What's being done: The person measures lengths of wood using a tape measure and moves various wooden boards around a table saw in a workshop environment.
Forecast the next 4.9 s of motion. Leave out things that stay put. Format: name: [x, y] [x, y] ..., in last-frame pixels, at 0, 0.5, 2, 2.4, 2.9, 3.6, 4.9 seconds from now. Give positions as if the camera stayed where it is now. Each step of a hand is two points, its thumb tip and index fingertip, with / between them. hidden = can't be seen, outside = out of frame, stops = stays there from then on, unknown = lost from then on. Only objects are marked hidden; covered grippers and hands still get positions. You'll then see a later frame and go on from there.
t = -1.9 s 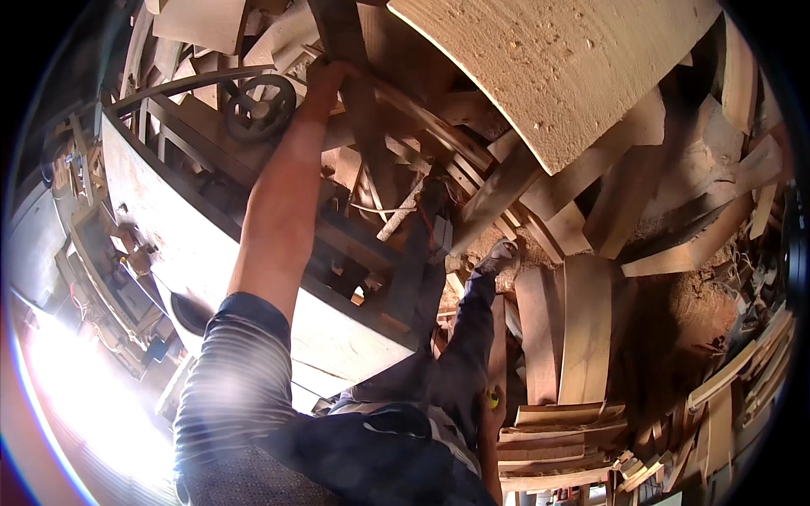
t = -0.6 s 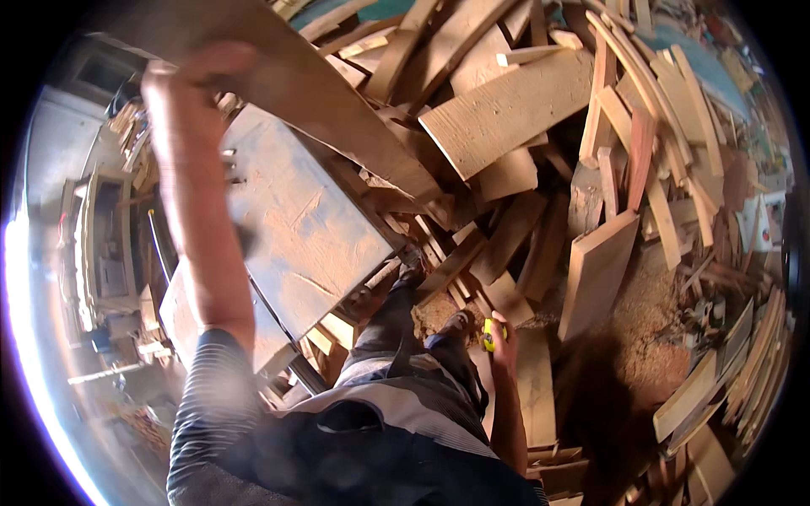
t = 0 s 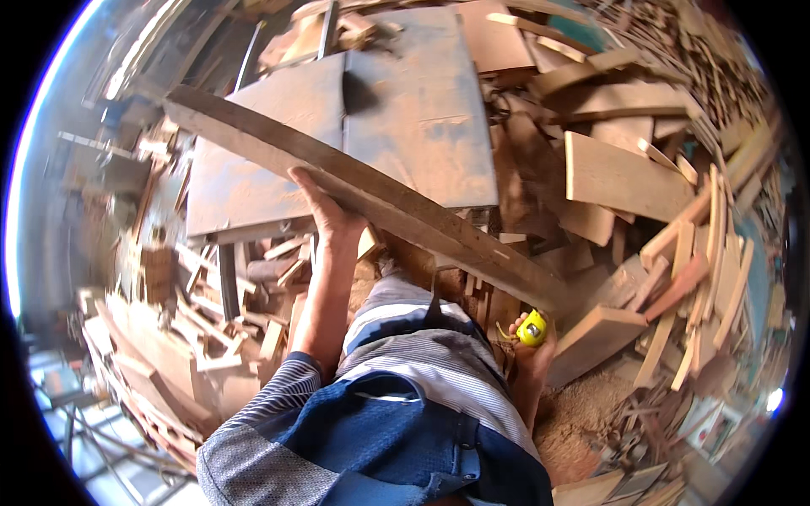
long thick wooden plank: [373, 196] [322, 210] [323, 189] [331, 181] stops
yellow tape measure: [532, 329] [509, 282] [490, 207] [484, 246] [463, 300] [374, 257] [480, 150]
left hand: [291, 172]/[327, 153] [253, 204]/[288, 190] [290, 202]/[275, 193] [290, 194]/[283, 168] [285, 193]/[286, 166] [361, 257]/[362, 263] [206, 220]/[209, 228]
right hand: [555, 319]/[541, 309] [522, 262]/[514, 259] [479, 184]/[497, 180] [485, 222]/[489, 221] [473, 278]/[466, 280] [355, 260]/[371, 245] [492, 171]/[498, 152]

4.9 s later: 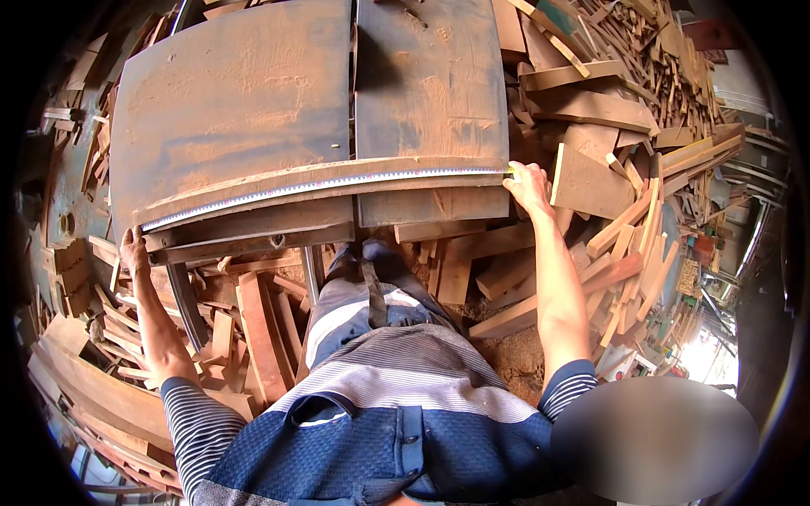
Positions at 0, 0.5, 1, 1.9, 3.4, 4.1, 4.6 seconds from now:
long thick wooden plank: [323, 180] [323, 180] [323, 180] [305, 176] [335, 187] [348, 186] [352, 190]
yellow tape measure: [514, 172] [509, 173] [396, 244] [454, 308] hidden hidden hidden
left hand: [136, 222]/[140, 231] [137, 224]/[139, 230] [142, 226]/[138, 228] [219, 217]/[213, 182] [276, 216]/[283, 180] [288, 213]/[297, 189] [284, 218]/[301, 181]
right hand: [507, 183]/[513, 163] [500, 186]/[507, 165] [394, 265]/[390, 242] [441, 309]/[446, 298] [444, 315]/[447, 311] [440, 316]/[442, 313] [439, 320]/[443, 309]

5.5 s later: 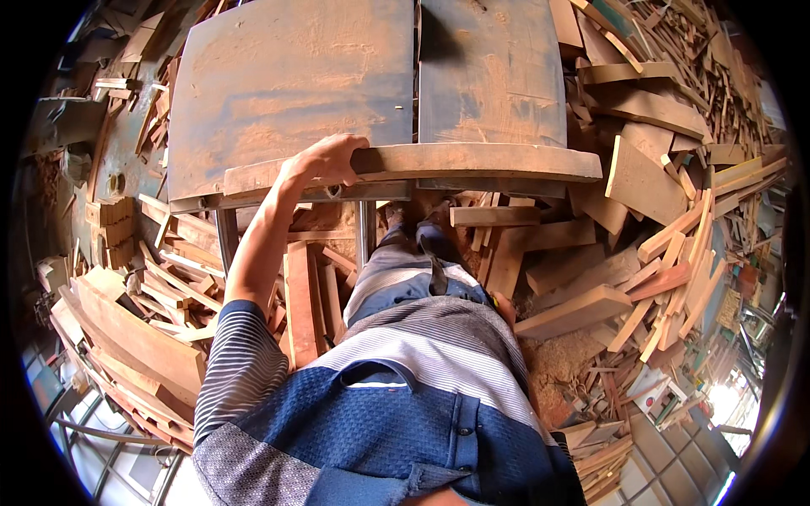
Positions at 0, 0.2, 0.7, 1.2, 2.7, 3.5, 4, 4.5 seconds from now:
long thick wooden plank: [413, 161] [413, 159] [413, 155] [407, 159] [456, 156] [324, 31] [389, 140] [405, 142]
yellow tape measure: hidden hidden hidden hidden [508, 305] [509, 289] hidden hidden
left hand: [347, 181]/[364, 151] [348, 178]/[371, 143] [344, 169]/[367, 140] [407, 203]/[413, 188] [455, 175]/[457, 140] [291, 42]/[305, 25] [432, 145]/[434, 144] [441, 147]/[441, 148]
right hand: [483, 298]/[491, 291] [483, 299]/[491, 292] [485, 301]/[489, 295] [493, 277]/[496, 269] [510, 294]/[512, 285] [518, 274]/[513, 273] [526, 282]/[521, 284] [526, 281]/[520, 284]

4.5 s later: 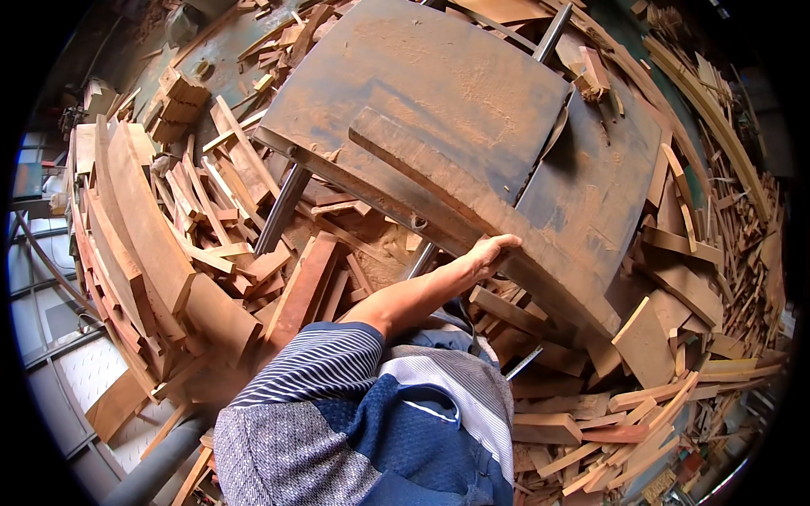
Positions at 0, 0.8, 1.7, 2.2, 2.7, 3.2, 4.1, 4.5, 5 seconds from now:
long thick wooden plank: [494, 218] [495, 220] [496, 227] [499, 227] [499, 231] [496, 229] [487, 233] [485, 240] [483, 238]
yellow tape measure: hidden hidden hidden [490, 390] hidden hidden [484, 391] [479, 390] [515, 367]
left hand: [518, 239]/[517, 239] [524, 278]/[536, 265] [516, 243]/[513, 245] [483, 225]/[488, 216] [443, 220]/[459, 184] [438, 218]/[457, 182] [444, 232]/[464, 192] [440, 229]/[460, 195] [461, 253]/[470, 229]
right hand: [513, 379]/[506, 379] [513, 373]/[507, 374] [504, 377]/[497, 378] [496, 384]/[491, 383] [471, 387]/[473, 383] [478, 388]/[478, 386] [486, 384]/[489, 382] [483, 383]/[485, 381] [516, 361]/[522, 354]

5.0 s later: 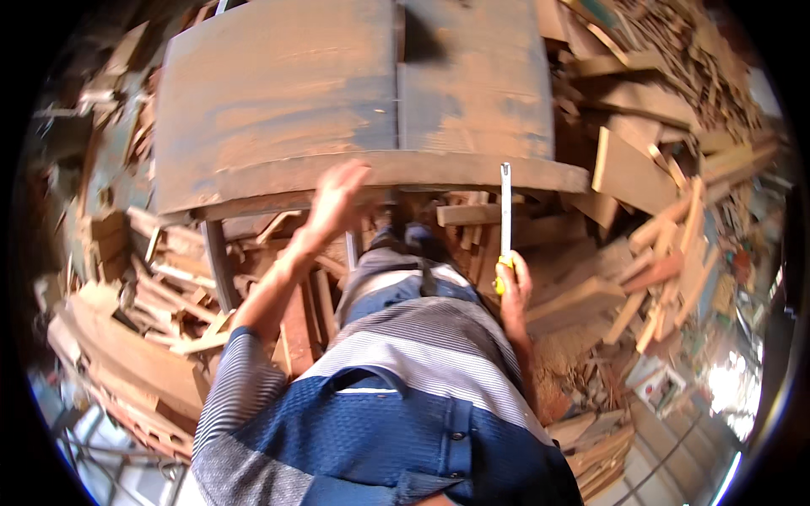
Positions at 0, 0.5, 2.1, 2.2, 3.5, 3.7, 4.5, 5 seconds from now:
yellow tape measure: [504, 272] [449, 244] [523, 177] [530, 184] [519, 182] [519, 180] [595, 242] [611, 219]
left hand: [377, 198]/[371, 171] [317, 181]/[318, 191] [223, 173]/[212, 175] [228, 171]/[213, 171] [357, 192]/[365, 148] [357, 188]/[362, 148] [406, 200]/[413, 191] [457, 177]/[462, 168]
right hand: [499, 266]/[504, 255] [444, 250]/[446, 224] [519, 186]/[524, 169] [520, 186]/[525, 169] [511, 187]/[517, 170] [509, 188]/[515, 171] [580, 239]/[587, 226] [601, 220]/[607, 208]

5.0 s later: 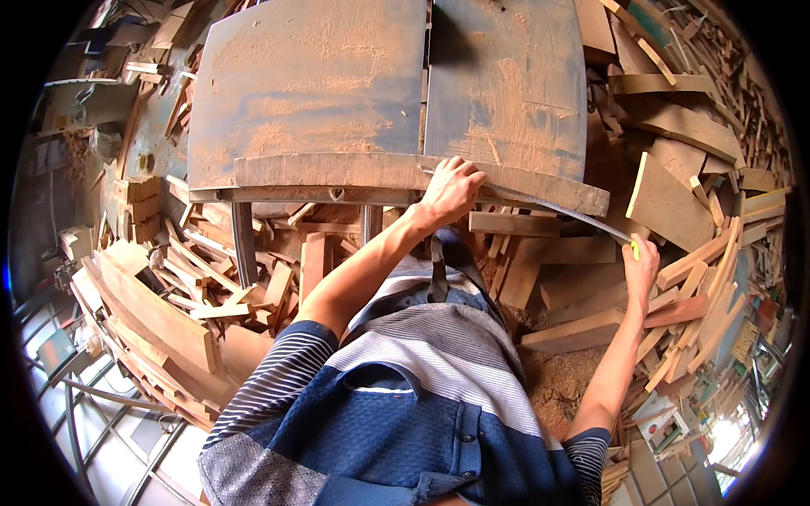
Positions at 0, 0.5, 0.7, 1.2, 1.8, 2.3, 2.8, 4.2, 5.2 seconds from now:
long thick wooden plank: [420, 173] [420, 173] [420, 173] [420, 173] [420, 173] [419, 177] [416, 201] [422, 104] [430, 98]
yellow tape measure: [635, 249] [627, 218] [622, 215] [622, 219] [574, 246] [570, 134] [571, 89] stops
dusty metal sliding saw table: [311, 78] [311, 78] [311, 78] [311, 78] [311, 78] [311, 78] [311, 78] [314, 57] [321, 30]
left hand: [477, 185]/[483, 177] [464, 181]/[471, 173] [462, 180]/[470, 172] [463, 187]/[471, 181] [377, 206]/[369, 162] [355, 189]/[348, 145] [349, 201]/[343, 155] [361, 107]/[358, 64] [364, 96]/[361, 54]
right hand: [627, 248]/[636, 235] [619, 221]/[626, 208] [616, 219]/[622, 206] [613, 221]/[619, 209] [569, 241]/[584, 226] [554, 132]/[574, 120] [529, 196]/[541, 164] [533, 124]/[534, 83] [534, 111]/[535, 70]

